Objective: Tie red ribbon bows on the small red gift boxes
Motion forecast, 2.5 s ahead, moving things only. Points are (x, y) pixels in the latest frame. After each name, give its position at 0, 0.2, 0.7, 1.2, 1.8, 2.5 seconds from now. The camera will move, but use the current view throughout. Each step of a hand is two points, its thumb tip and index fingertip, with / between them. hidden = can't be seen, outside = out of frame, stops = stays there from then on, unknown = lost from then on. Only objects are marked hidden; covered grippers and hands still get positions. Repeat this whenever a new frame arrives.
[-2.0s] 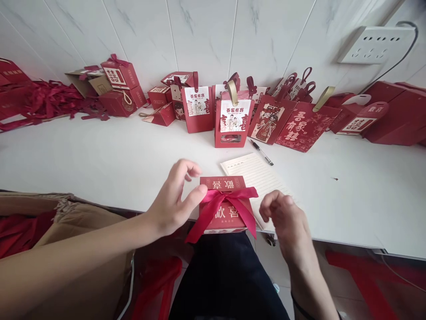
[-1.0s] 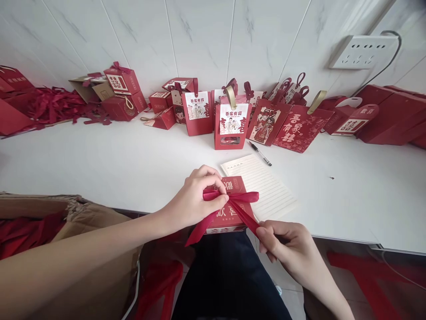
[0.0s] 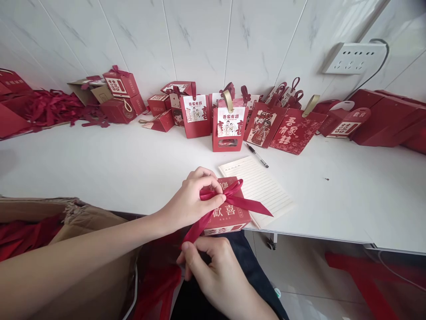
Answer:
small red gift box with ribbon bow: (225, 205) (225, 206) (222, 207) (226, 208) (227, 211) (225, 195)
left hand: (223, 196)/(220, 198) (226, 196)/(222, 194) (207, 186)/(196, 202) (207, 190)/(197, 208) (210, 190)/(202, 200) (210, 223)/(209, 153)
right hand: (182, 249)/(187, 289) (251, 210)/(240, 245) (238, 181)/(249, 200) (253, 190)/(254, 207) (227, 237)/(242, 185) (252, 241)/(271, 157)

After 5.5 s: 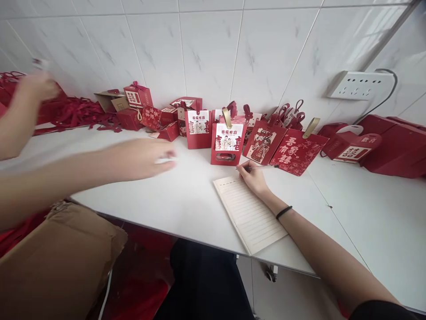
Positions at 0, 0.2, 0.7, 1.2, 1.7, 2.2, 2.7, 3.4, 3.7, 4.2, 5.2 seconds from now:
black and clear pen: (248, 167) (261, 164) (262, 165) (263, 165) (265, 165) (274, 162) (261, 179) (268, 179) stops
red floral triangular gift box: (150, 118) (150, 118) (150, 118) (150, 118) (150, 118) (150, 118) (150, 118) (150, 118) (150, 118) (163, 127) (200, 153)
left hand: (195, 160)/(192, 162) (228, 167)/(229, 171) (234, 183)/(235, 178) (235, 183)/(235, 179) (234, 183)/(235, 179) (234, 184)/(236, 178) (233, 186)/(235, 176) (152, 133)/(151, 130) (160, 127)/(160, 124) unknown
right hand: (235, 164)/(241, 169) (239, 163)/(244, 170) (241, 168)/(249, 175) (241, 171)/(248, 176) (242, 172)/(249, 175) (251, 160)/(260, 167) (245, 165)/(245, 167) (230, 180)/(224, 180) (222, 181)/(217, 180) stops

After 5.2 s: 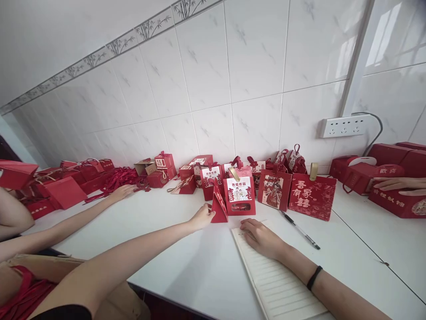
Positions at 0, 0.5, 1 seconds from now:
red floral triangular gift box: (218, 205) (229, 197) (229, 197)

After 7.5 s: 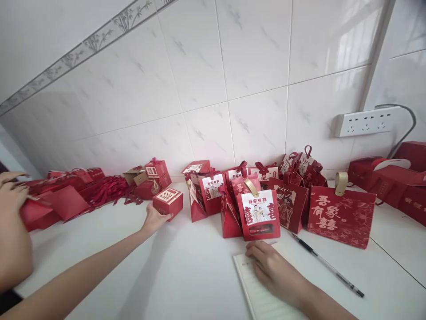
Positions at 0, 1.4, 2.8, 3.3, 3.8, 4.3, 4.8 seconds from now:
right hand: (255, 261)/(246, 261) outside unknown

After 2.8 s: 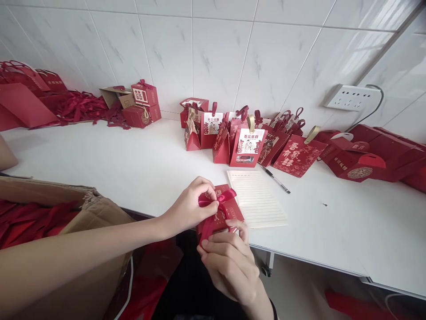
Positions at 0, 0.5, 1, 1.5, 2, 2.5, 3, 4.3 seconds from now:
left hand: (216, 202)/(214, 203) (218, 200)/(214, 202) (212, 189)/(211, 185) (208, 186)/(201, 199) (203, 195)/(200, 207) (220, 193)/(221, 194) (222, 206)/(222, 207) (216, 199)/(222, 206)
right hand: (204, 247)/(200, 262) (241, 227)/(235, 221) (256, 192)/(249, 203) (237, 193)/(243, 209) (246, 200)/(251, 216) (247, 239)/(251, 217) (239, 245)/(239, 241) (202, 229)/(193, 228)

